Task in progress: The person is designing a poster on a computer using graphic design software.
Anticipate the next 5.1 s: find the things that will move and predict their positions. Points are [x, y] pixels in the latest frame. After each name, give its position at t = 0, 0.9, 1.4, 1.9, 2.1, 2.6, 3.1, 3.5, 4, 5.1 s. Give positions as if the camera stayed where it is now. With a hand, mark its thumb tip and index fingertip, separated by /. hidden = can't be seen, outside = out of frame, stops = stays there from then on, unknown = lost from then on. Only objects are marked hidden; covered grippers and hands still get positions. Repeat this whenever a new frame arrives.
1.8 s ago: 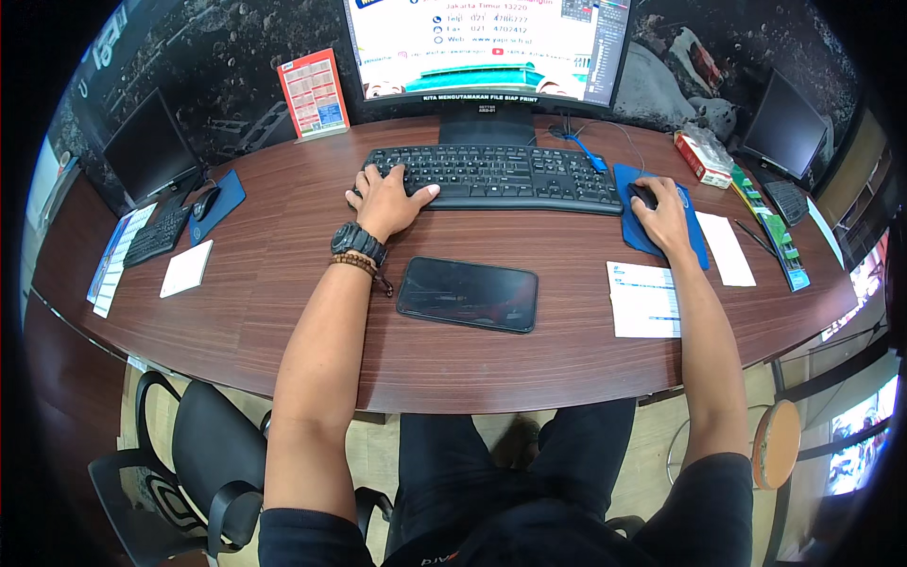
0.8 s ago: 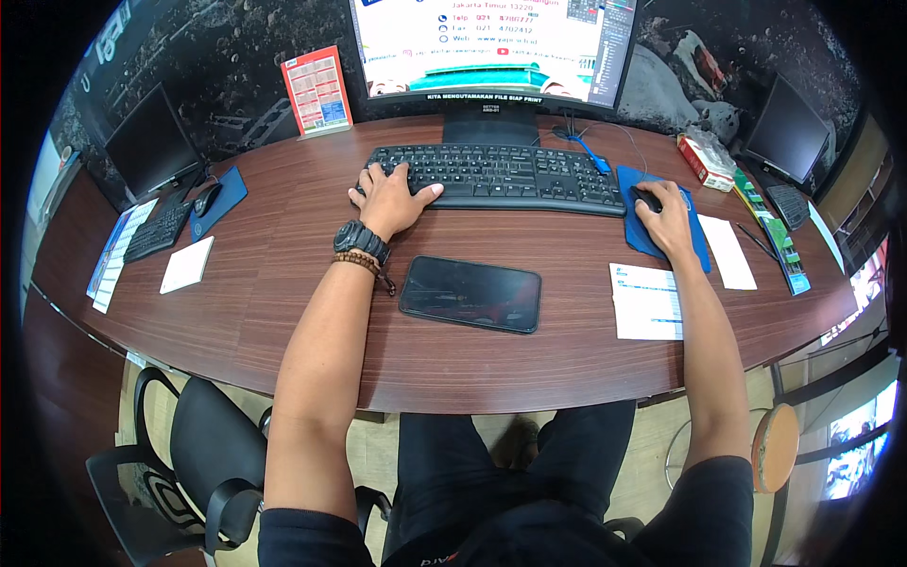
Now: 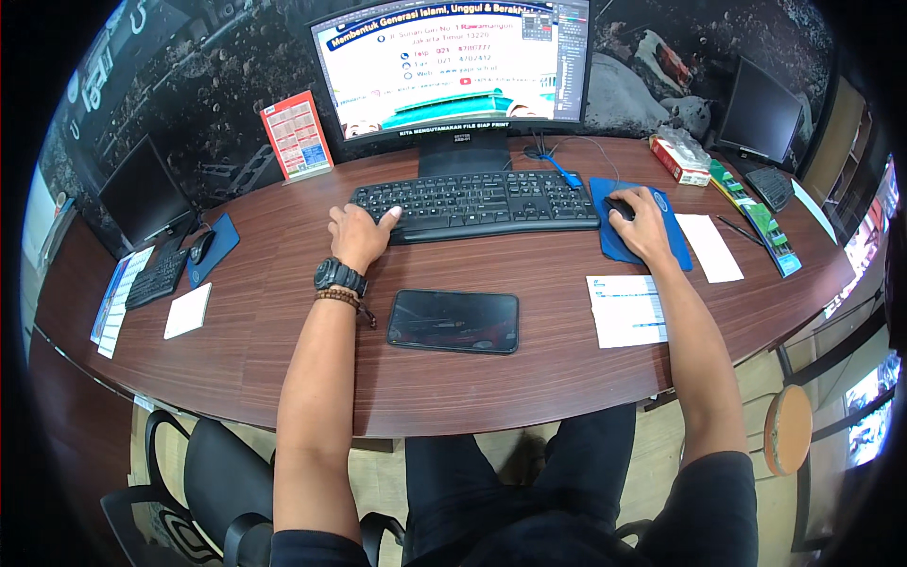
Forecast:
left hand: [399, 214]/[355, 212] [399, 214]/[361, 227] [399, 215]/[362, 228] [399, 213]/[362, 227] [399, 214]/[362, 226] [397, 217]/[367, 212] [368, 223]/[372, 205] [369, 223]/[369, 207] [369, 224]/[370, 209] [419, 212]/[399, 204]
right hand: [616, 213]/[616, 196] [617, 213]/[618, 197] [618, 214]/[617, 198] [598, 214]/[614, 182] [598, 209]/[618, 178] [616, 211]/[618, 195] stops

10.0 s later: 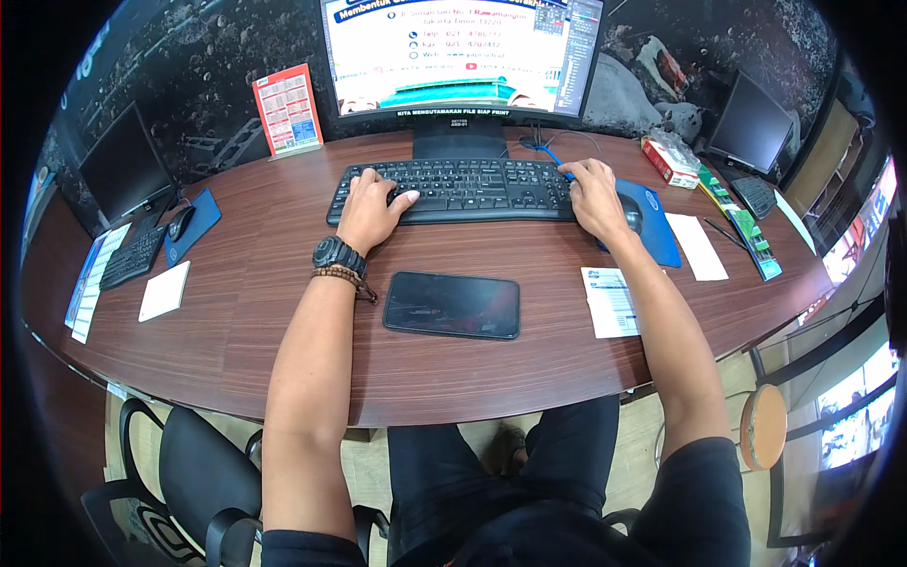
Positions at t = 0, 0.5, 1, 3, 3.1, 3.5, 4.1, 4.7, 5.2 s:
right hand: [574, 185]/[563, 170] [563, 194]/[556, 185] [568, 194]/[566, 190] [491, 185]/[483, 177] [488, 184]/[480, 176] [521, 176]/[513, 168] [518, 189]/[518, 179] stops

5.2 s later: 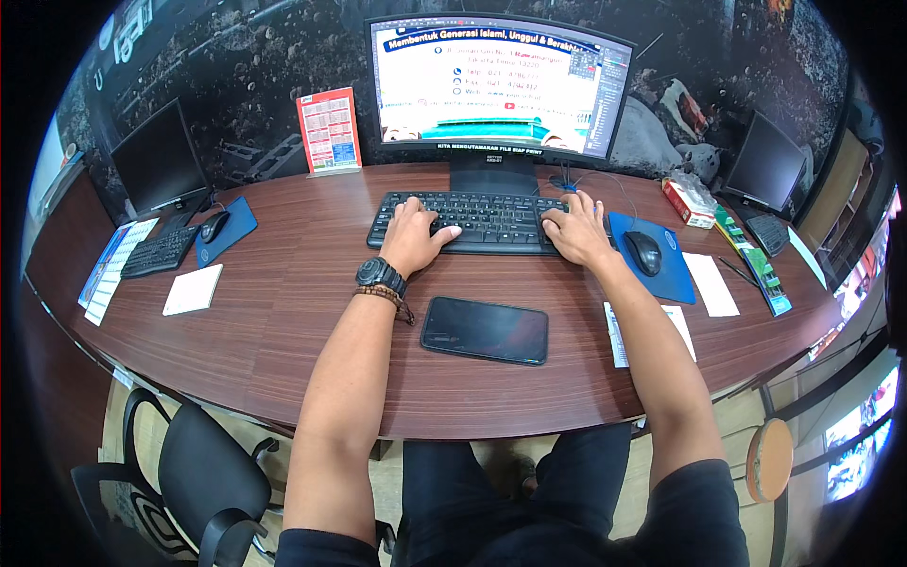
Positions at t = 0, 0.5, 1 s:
left hand: [454, 231]/[433, 215] [447, 229]/[411, 214] [445, 231]/[409, 216]
right hand: [547, 224]/[547, 217] [540, 222]/[538, 210] [580, 218]/[578, 214]

